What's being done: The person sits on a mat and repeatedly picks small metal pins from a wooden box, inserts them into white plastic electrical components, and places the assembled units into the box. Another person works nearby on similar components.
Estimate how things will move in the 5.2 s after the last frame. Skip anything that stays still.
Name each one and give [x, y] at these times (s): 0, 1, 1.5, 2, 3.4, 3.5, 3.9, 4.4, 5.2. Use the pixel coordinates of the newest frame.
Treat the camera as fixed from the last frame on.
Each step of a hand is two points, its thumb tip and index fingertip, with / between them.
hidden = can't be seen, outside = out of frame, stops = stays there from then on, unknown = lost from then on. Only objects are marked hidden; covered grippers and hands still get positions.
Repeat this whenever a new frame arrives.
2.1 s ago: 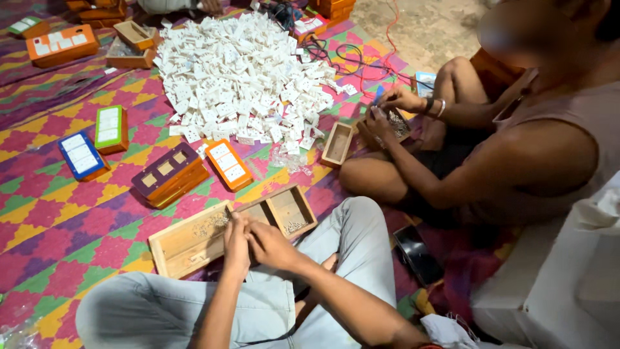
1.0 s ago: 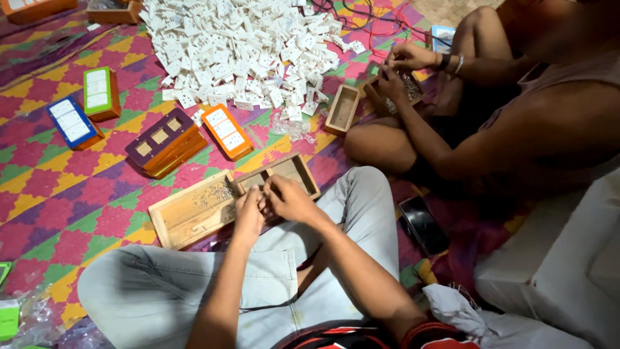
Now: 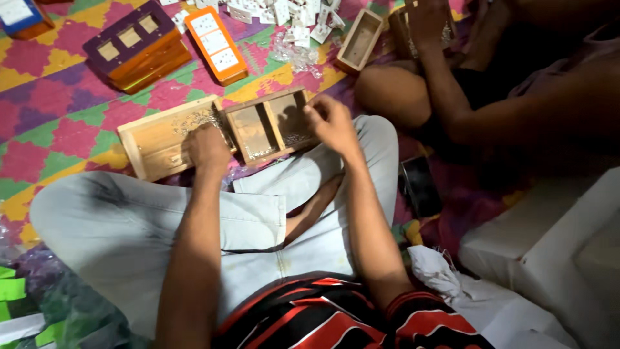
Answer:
left hand: [215, 139]/[209, 132] [250, 120]/[252, 117] [258, 128]/[261, 125] [254, 125]/[257, 117] [251, 120]/[252, 125] [253, 122]/[254, 126] [252, 119]/[256, 140] [254, 118]/[258, 136] [259, 122]/[259, 133]
right hand: [307, 108]/[310, 106] [266, 123]/[263, 123] [267, 125]/[264, 124] [265, 122]/[260, 127] [259, 129]/[260, 127] [260, 125]/[261, 124] [261, 133]/[262, 131] [264, 129]/[262, 126] [264, 126]/[268, 140]

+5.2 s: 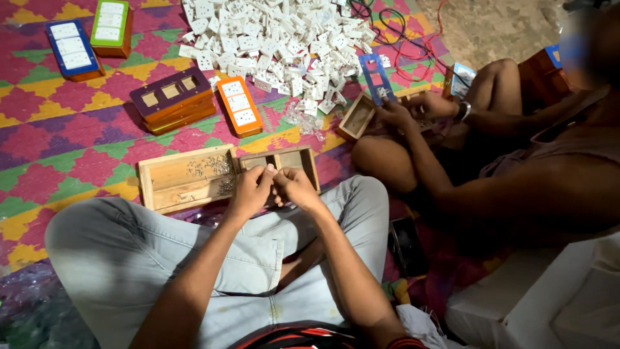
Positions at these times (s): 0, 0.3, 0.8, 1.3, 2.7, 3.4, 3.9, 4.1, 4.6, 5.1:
left hand: [272, 168]/[269, 178] [265, 166]/[266, 183] [268, 167]/[272, 180] [264, 167]/[266, 183] [229, 184]/[228, 181] [224, 175]/[221, 167] [272, 165]/[271, 158] [274, 168]/[272, 162] [273, 169]/[272, 168] [266, 165]/[260, 178]
right hand: [274, 172]/[276, 184] [272, 170]/[272, 178] [275, 176]/[276, 171] [276, 178]/[276, 174] [281, 180]/[285, 178] [280, 181]/[285, 180] [277, 167]/[273, 176] [280, 167]/[275, 173] [280, 170]/[276, 176] [272, 182]/[271, 180]

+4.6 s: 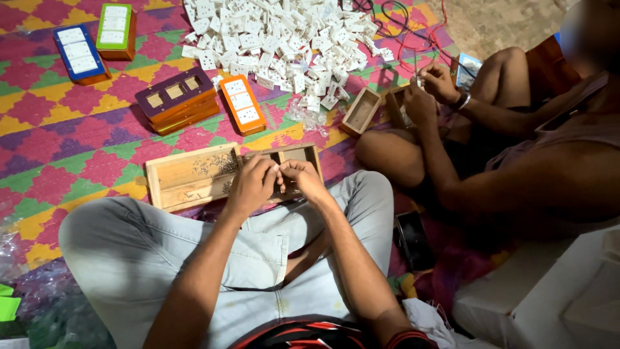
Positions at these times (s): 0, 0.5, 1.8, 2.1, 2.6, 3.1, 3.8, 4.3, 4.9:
left hand: [275, 168]/[275, 166] [269, 163]/[264, 177] [265, 156]/[266, 162] [261, 158]/[265, 151] [272, 163]/[267, 153] [276, 158]/[276, 167] [282, 165]/[285, 175] [279, 172]/[270, 178] [238, 177]/[236, 174]
right hand: [283, 168]/[279, 174] [275, 180]/[274, 178] [267, 183]/[267, 183] [268, 175]/[268, 172] [278, 166]/[279, 168] [276, 175]/[275, 177] [288, 172]/[287, 173] [303, 167]/[304, 169] [322, 150]/[324, 155]

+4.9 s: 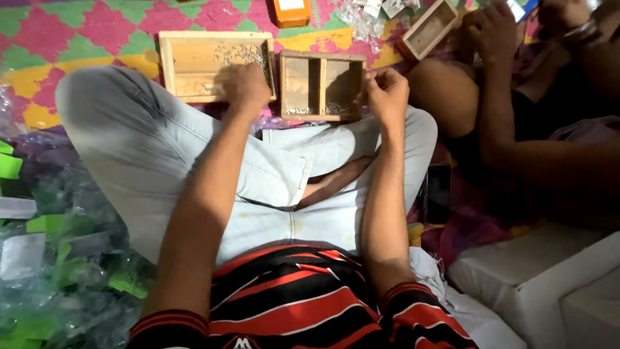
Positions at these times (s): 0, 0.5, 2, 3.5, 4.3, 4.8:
bunch of small metal pins: hidden hidden [325, 74] [310, 75] [303, 84] [302, 87]
left hand: [257, 82]/[255, 78] [266, 75]/[265, 69] [322, 73]/[325, 69] [311, 57]/[302, 75] [306, 59]/[298, 69] [305, 59]/[299, 79]
right hand: [367, 72]/[367, 80] [351, 80]/[351, 82] [328, 75]/[322, 78] [312, 85]/[312, 82] [305, 99]/[304, 97] [303, 100]/[304, 97]

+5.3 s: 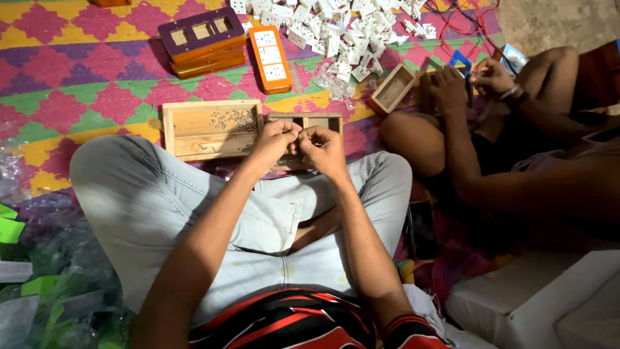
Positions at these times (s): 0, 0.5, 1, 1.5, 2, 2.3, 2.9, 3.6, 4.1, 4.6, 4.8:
left hand: [297, 131]/[301, 132] [297, 121]/[290, 140] [297, 131]/[296, 142] [297, 122]/[290, 147] [297, 122]/[293, 143] [294, 148]/[285, 150] [259, 133]/[259, 123] [273, 122]/[266, 118] [291, 131]/[295, 126] stops
right hand: [303, 139]/[301, 138] [298, 143]/[297, 142] [303, 141]/[301, 141] [297, 148]/[296, 147] [308, 140]/[306, 137] [327, 141]/[330, 139] [323, 132]/[325, 137] [303, 140]/[307, 140] [301, 131]/[295, 133] [299, 130]/[293, 130] [294, 131]/[285, 137]

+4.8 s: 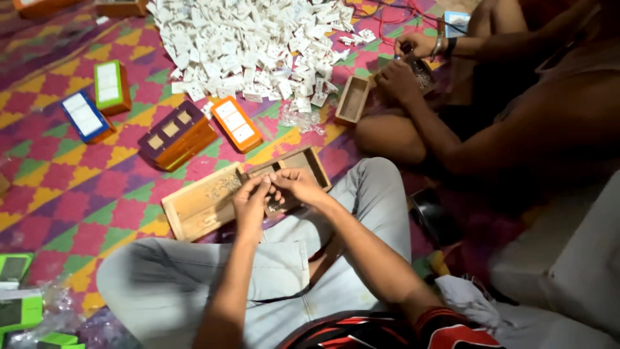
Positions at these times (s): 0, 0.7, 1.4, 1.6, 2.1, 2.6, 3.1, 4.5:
bunch of small metal pins: [269, 179] [267, 182] [258, 191] [257, 191] [260, 188] [262, 189] [263, 194] hidden
left hand: [266, 179]/[270, 177] [264, 183]/[264, 182] [254, 180]/[253, 193] [250, 180]/[252, 196] [255, 178]/[256, 197] [257, 182]/[268, 193] [260, 185]/[256, 198] [280, 187]/[279, 187]
right hand: [273, 177]/[269, 185] [273, 181]/[270, 183] [263, 197]/[265, 192] [262, 203]/[263, 199] [266, 197]/[268, 195] [269, 196]/[271, 191] [273, 195]/[270, 189] [316, 157]/[317, 157]

